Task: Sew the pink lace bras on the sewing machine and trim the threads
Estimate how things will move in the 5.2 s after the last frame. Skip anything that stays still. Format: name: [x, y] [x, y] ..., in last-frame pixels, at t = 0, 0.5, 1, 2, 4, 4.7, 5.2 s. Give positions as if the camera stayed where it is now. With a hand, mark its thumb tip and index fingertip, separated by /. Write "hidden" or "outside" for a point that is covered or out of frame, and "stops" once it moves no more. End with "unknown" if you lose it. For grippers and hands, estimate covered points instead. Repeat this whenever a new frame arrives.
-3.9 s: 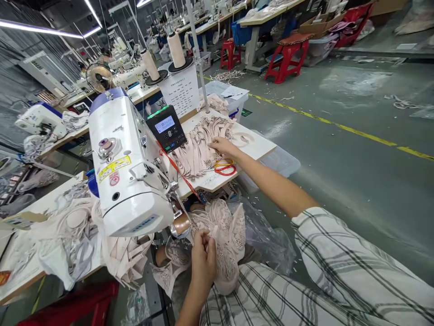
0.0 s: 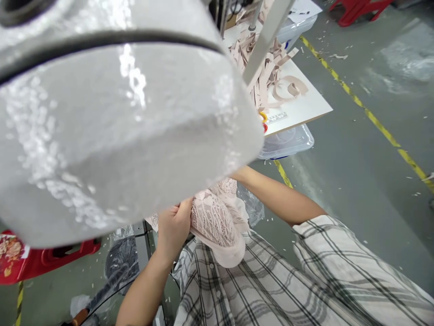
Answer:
pink lace bra: [217, 220] [217, 218] [214, 210] [208, 209] [221, 201] [215, 201] [211, 205]
left hand: [192, 190]/[197, 179] [192, 191]/[195, 181] [185, 198]/[190, 190] [174, 197]/[177, 189] [203, 200]/[201, 180] [182, 199]/[176, 184] [177, 189]/[178, 192]

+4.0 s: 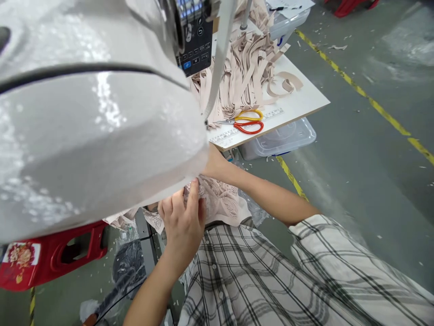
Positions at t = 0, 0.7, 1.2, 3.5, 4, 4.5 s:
pink lace bra: [217, 201] [212, 201] [208, 205] [212, 220] [205, 214] [209, 229]
pink bra strap: hidden hidden hidden [272, 176] [211, 197] [201, 216]
left hand: [200, 201]/[196, 182] [179, 201]/[172, 187] [174, 191]/[176, 195] [177, 222]/[175, 229] [184, 211]/[189, 205] [198, 218]/[198, 223]

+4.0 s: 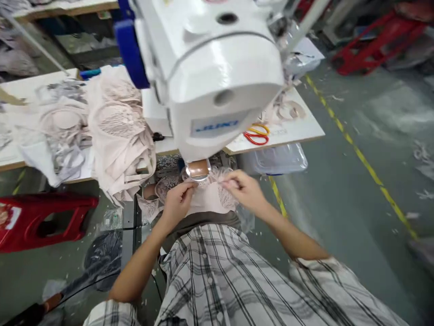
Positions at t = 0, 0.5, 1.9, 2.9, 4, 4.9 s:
pink lace bra: [212, 196] [213, 208] [207, 192] [208, 210] [222, 200] [220, 189]
pink bra strap: [220, 182] [208, 196] [206, 202] [208, 198] [215, 185] [208, 168]
left hand: [193, 190]/[197, 186] [205, 196]/[203, 202] [202, 204]/[206, 204] [202, 192]/[202, 195] [210, 188]/[213, 186] [188, 180]/[201, 173]
right hand: [228, 182]/[230, 180] [210, 200]/[206, 196] [210, 213]/[207, 216] [208, 199]/[204, 204] [219, 188]/[212, 189] [210, 166]/[214, 174]

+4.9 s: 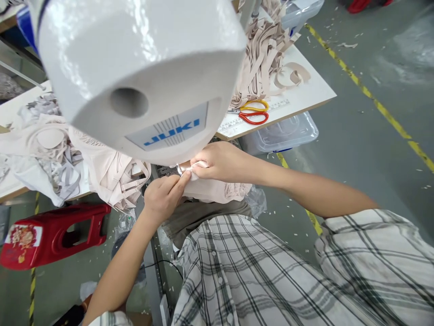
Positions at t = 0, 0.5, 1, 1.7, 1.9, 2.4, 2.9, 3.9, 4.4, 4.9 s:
pink lace bra: [214, 188] [202, 188] [213, 183] [217, 178] [217, 176] [217, 178] [214, 179] [160, 237] [190, 214] [195, 211]
pink bra strap: [197, 168] [195, 165] hidden hidden hidden hidden hidden [141, 207] [184, 198] [184, 193]
left hand: [179, 184]/[190, 174] [178, 182]/[190, 170] [189, 181]/[191, 167] [189, 176]/[190, 170] [188, 175]/[190, 168] [187, 177]/[188, 167] [184, 178]/[185, 169] [140, 221]/[149, 218] [175, 197]/[179, 196] [179, 197]/[184, 199]
right hand: [197, 166]/[203, 174] [202, 173]/[193, 166] [202, 162]/[194, 157] [199, 155]/[185, 149] [199, 154]/[186, 149] [199, 154]/[184, 148] [195, 156]/[184, 146] [145, 222]/[141, 209] [183, 204]/[181, 202] [184, 195]/[182, 190]

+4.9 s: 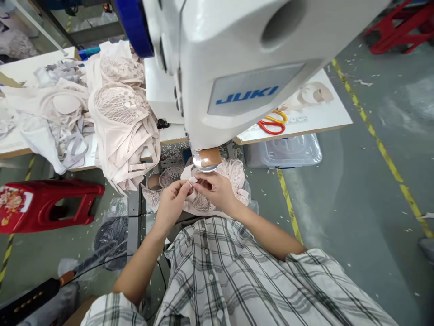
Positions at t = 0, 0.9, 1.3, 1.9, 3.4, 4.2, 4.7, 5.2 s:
pink lace bra: [201, 201] [221, 205] [206, 204] [204, 203] [223, 197] [247, 200] [232, 172] [228, 168]
red and yellow scissors: [270, 123] [265, 140] [227, 200] [225, 203] [275, 107] [276, 128] stops
left hand: [189, 184]/[192, 188] [200, 180]/[197, 185] [199, 182]/[202, 187] [195, 180]/[196, 189] [189, 169]/[190, 166] [236, 176]/[230, 194] [208, 166]/[209, 157] [206, 162]/[206, 157]
right hand: [192, 184]/[190, 179] [274, 148]/[270, 136] [230, 209]/[226, 194] [228, 212]/[223, 195] [280, 106]/[278, 101] [251, 167]/[231, 170] [216, 135]/[217, 135] [212, 128]/[212, 130]

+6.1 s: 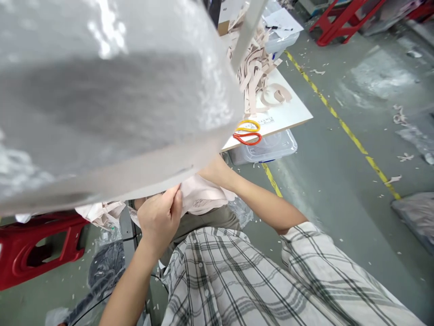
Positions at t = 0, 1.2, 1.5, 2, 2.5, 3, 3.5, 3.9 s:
pink lace bra: [203, 195] [186, 206] [185, 206] [201, 215] [223, 268] [222, 265] [222, 271] [218, 222]
pink bra strap: hidden hidden hidden [225, 210] [255, 287] [242, 234] [262, 216] [274, 205]
left hand: [178, 193]/[179, 185] [154, 195]/[162, 187] [153, 194]/[161, 187] [200, 230]/[190, 211] [205, 270]/[206, 268] [217, 285]/[214, 282] [207, 284]/[207, 268] [181, 232]/[177, 225]
right hand: [181, 155]/[180, 156] [182, 169]/[176, 164] [181, 169]/[177, 164] [207, 229]/[208, 227] [235, 306]/[235, 315] [236, 241]/[226, 233] unknown

